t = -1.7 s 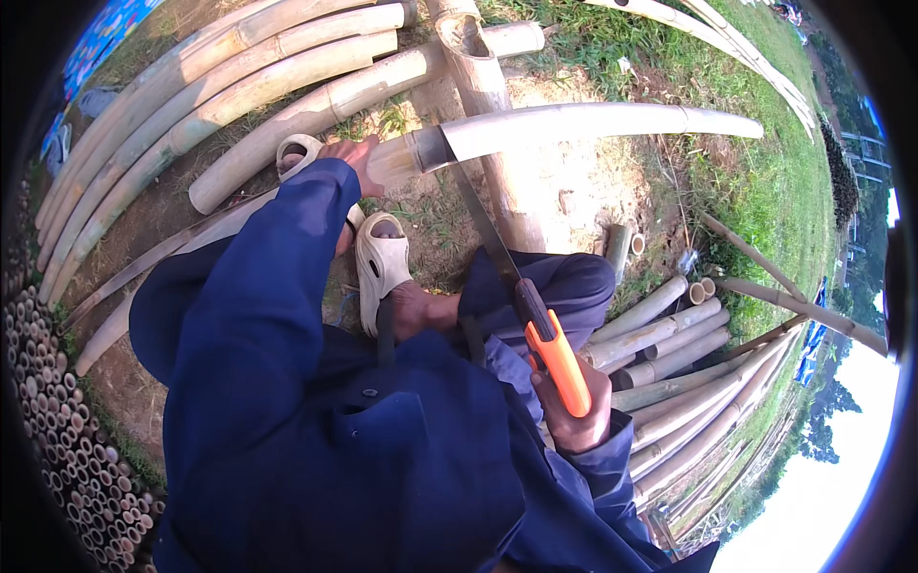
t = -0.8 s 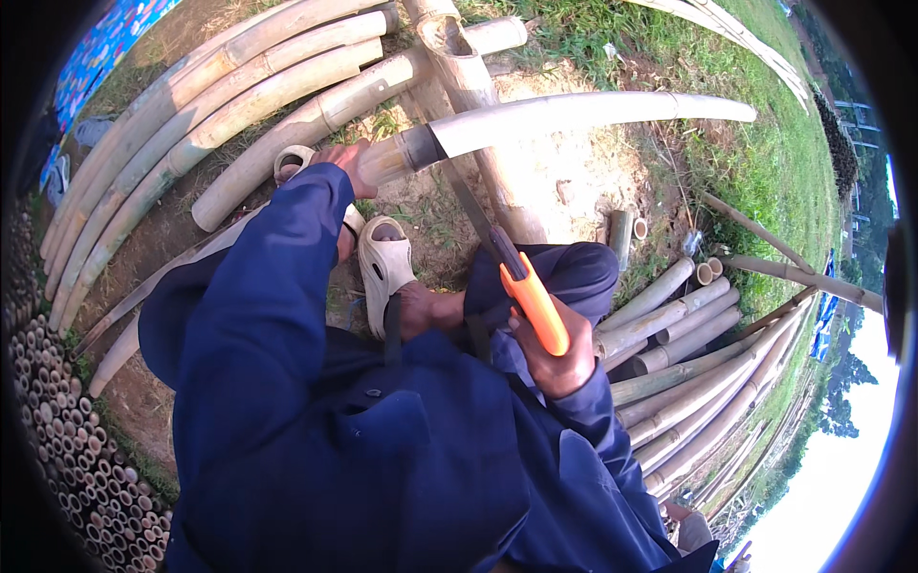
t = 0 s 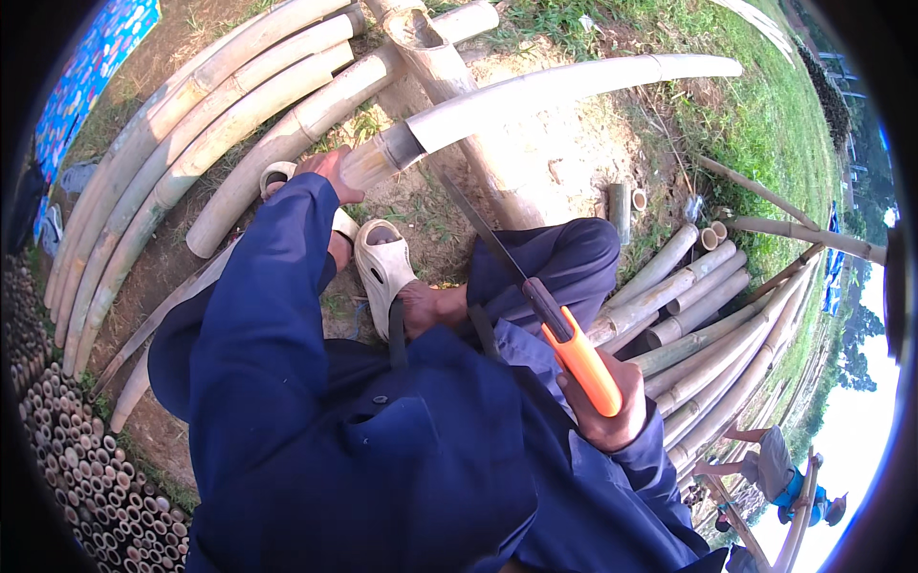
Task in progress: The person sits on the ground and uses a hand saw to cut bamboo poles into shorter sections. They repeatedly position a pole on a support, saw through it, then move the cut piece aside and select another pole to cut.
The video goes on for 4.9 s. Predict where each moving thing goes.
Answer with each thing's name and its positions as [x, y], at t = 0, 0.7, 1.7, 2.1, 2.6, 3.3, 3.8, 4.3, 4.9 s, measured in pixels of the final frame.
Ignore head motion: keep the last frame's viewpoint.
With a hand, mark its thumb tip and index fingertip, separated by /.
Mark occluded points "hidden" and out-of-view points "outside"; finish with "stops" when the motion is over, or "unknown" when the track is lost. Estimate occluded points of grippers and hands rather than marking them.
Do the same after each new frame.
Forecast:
hand saw with orange handle: [546, 307] [540, 295] [498, 255] [506, 267] [522, 282] [497, 260] [527, 291] [715, 312] [623, 277]
thick bamboo pole: [367, 163] [364, 163] [369, 158] [363, 159] [364, 160] [369, 163] [349, 143] [341, 145] [260, 209]
pale bamboo section: [574, 82] [569, 88] [584, 108] [578, 103] [578, 109] [586, 116] [617, 191] stops
left hand: [356, 196]/[349, 161] [354, 194]/[348, 160] [358, 187]/[347, 150] [353, 189]/[339, 145] [357, 191]/[349, 150] [359, 195]/[352, 159] [343, 168]/[325, 124] [337, 174]/[320, 130] [201, 113]/[190, 76]
right hand: [561, 378]/[562, 359] [556, 369]/[557, 344] [502, 313]/[507, 304] [516, 331]/[518, 321] [528, 348]/[528, 335] [506, 321]/[509, 313] [545, 360]/[547, 344] [684, 377]/[686, 385] [587, 315]/[601, 302]

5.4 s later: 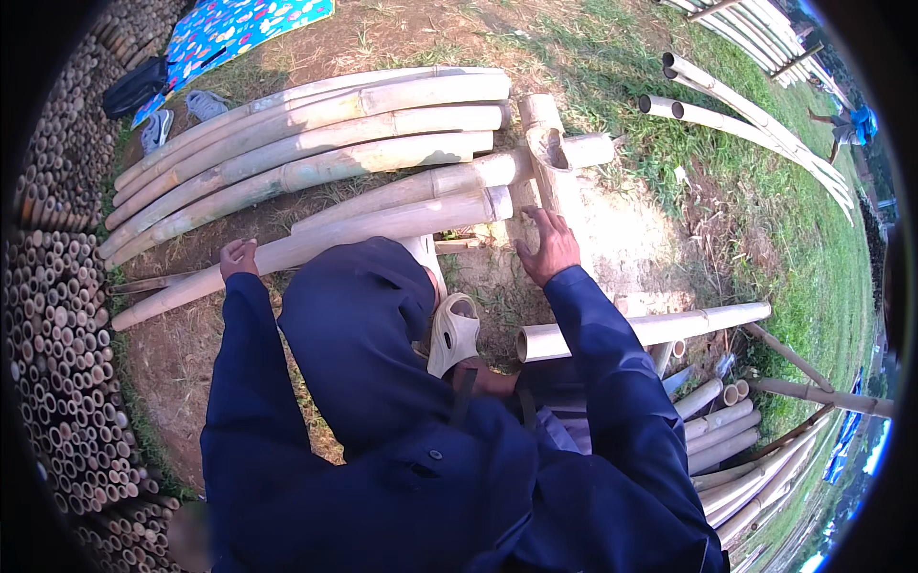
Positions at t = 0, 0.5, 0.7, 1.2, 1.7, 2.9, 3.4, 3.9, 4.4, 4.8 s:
thick bamboo pole: [323, 239] [302, 263] [311, 259] [302, 230] [306, 205] [338, 189] stops
pale bamboo section: [653, 329] [653, 329] [653, 329] [653, 329] [653, 329] [653, 329] [653, 329] [653, 329] [668, 324] [704, 381]
left hand: [251, 239]/[238, 241] [249, 273]/[268, 282] [252, 261]/[269, 265] [258, 224]/[272, 228] [250, 208]/[258, 233] [337, 210]/[376, 229] [325, 273]/[347, 230] [532, 239]/[511, 228] [508, 348]/[495, 322] [608, 423]/[565, 422]
right hand: [519, 243]/[527, 211] [470, 239]/[460, 196] [474, 240]/[467, 203] [519, 238]/[513, 196] [465, 183]/[462, 140] [592, 375]/[630, 359] [606, 368]/[642, 352] [643, 302]/[667, 298] [605, 318]/[637, 343] [662, 393]/[637, 385]

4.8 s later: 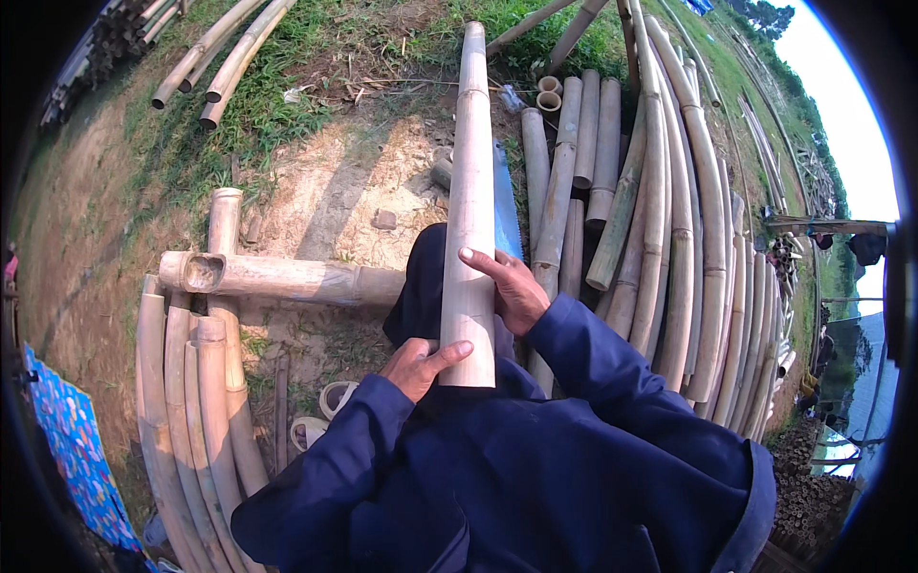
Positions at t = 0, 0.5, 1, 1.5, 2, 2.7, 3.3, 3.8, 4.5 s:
pale bamboo section: [472, 193] [552, 187] [507, 188] [485, 169] [508, 182] [572, 222] [635, 242] [629, 190] [589, 178]
left hand: [463, 341]/[462, 360] [478, 316]/[466, 316] [410, 309]/[402, 306] [397, 312]/[389, 307] [392, 312]/[383, 307] [356, 288]/[354, 289] [316, 335]/[308, 336] [346, 322]/[334, 318] [446, 335]/[425, 298]
right hand: [464, 254]/[463, 255] [577, 295]/[602, 264] [533, 310]/[567, 275] [513, 316]/[546, 296] [532, 303]/[556, 285] [576, 434]/[597, 413] [603, 414]/[619, 401] [601, 262]/[626, 263] [461, 330]/[448, 284]

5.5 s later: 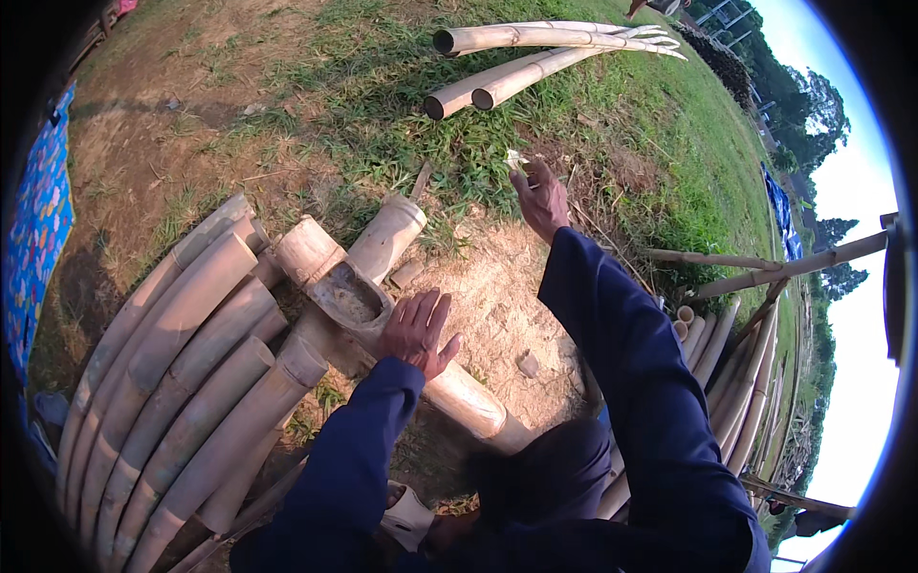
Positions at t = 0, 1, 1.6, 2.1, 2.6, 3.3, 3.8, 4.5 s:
long tapered bamboo pole: [574, 39] [584, 100] [675, 213] [624, 314] [387, 383] [310, 546] [412, 447] [344, 467]
left hand: [447, 328]/[437, 292] [427, 325]/[419, 291] [487, 317]/[466, 304] [391, 416]/[352, 383] [232, 549]/[202, 519] [269, 550]/[217, 527] [337, 452]/[331, 441] [242, 567]/[219, 551]
right hand: [501, 173]/[517, 164] [560, 123]/[526, 133] [500, 339]/[496, 339] [311, 482]/[302, 454] [492, 459]/[487, 438] [457, 482]/[446, 455] [470, 479]/[461, 453] [567, 456]/[562, 435]

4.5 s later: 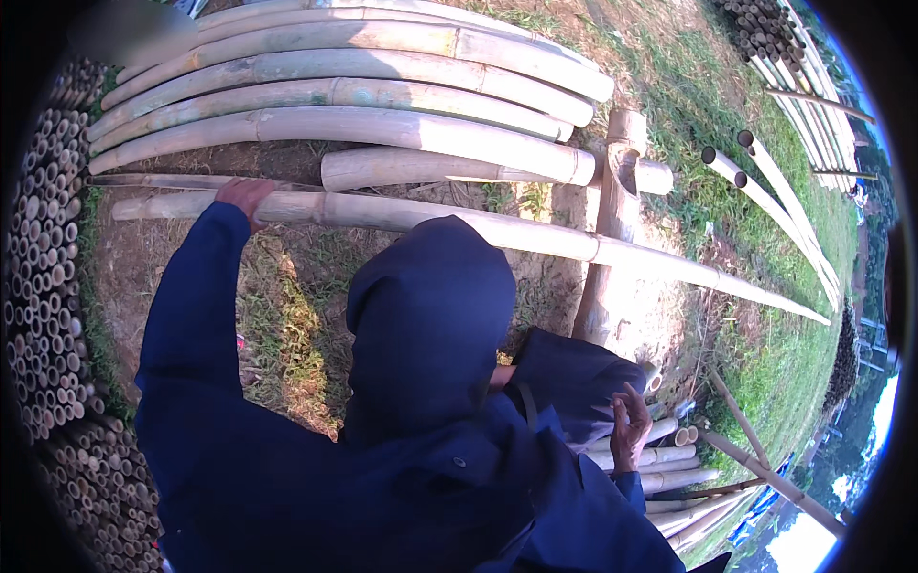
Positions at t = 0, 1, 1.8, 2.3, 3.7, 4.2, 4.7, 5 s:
thick bamboo pole: [351, 125] [350, 122] [323, 135] [346, 30] [263, 14] stops
long tapered bamboo pole: [531, 236] [485, 229] [391, 228] stops
thin split bamboo strip: [294, 186] [294, 186] [294, 186] [294, 186] [294, 186] [294, 186] [270, 188] [263, 166]
short thick bamboo log: [488, 170] [488, 170] [488, 170] [488, 170] [476, 162] [475, 150] [471, 145] [482, 142]
left hand: [259, 226]/[265, 192] [401, 213]/[404, 200] [301, 117]/[311, 122] [301, 31]/[304, 48] [333, 183]/[314, 178] [333, 150]/[325, 155] [342, 157]/[329, 143] [358, 191]/[340, 147]
right hand: [618, 397]/[626, 381] [579, 173]/[605, 158] [589, 208]/[610, 169] [600, 132]/[614, 90] [479, 183]/[478, 161] [470, 154]/[469, 143] [472, 230]/[474, 218] [474, 187]/[467, 181]

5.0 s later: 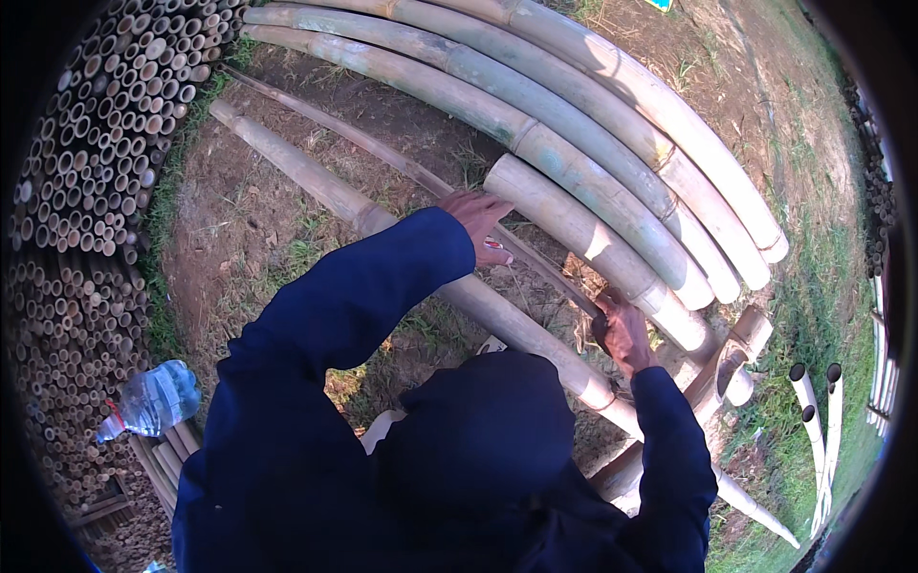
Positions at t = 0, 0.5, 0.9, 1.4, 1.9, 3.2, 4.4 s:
thin split bamboo strip: [423, 178] [470, 239] [529, 299] [517, 370] [510, 345] [451, 260] [416, 219]
left hand: [501, 259]/[506, 201] [441, 209]/[453, 157] [519, 249]/[517, 224] [539, 339]/[521, 286] [526, 321]/[507, 262] [487, 319]/[510, 279] [436, 232]/[432, 195]
right hand: [601, 314]/[598, 303] [728, 438]/[728, 434] [697, 484]/[738, 457] [676, 465]/[697, 439] [668, 445]/[690, 419] [638, 432]/[661, 399] [540, 324]/[554, 275]

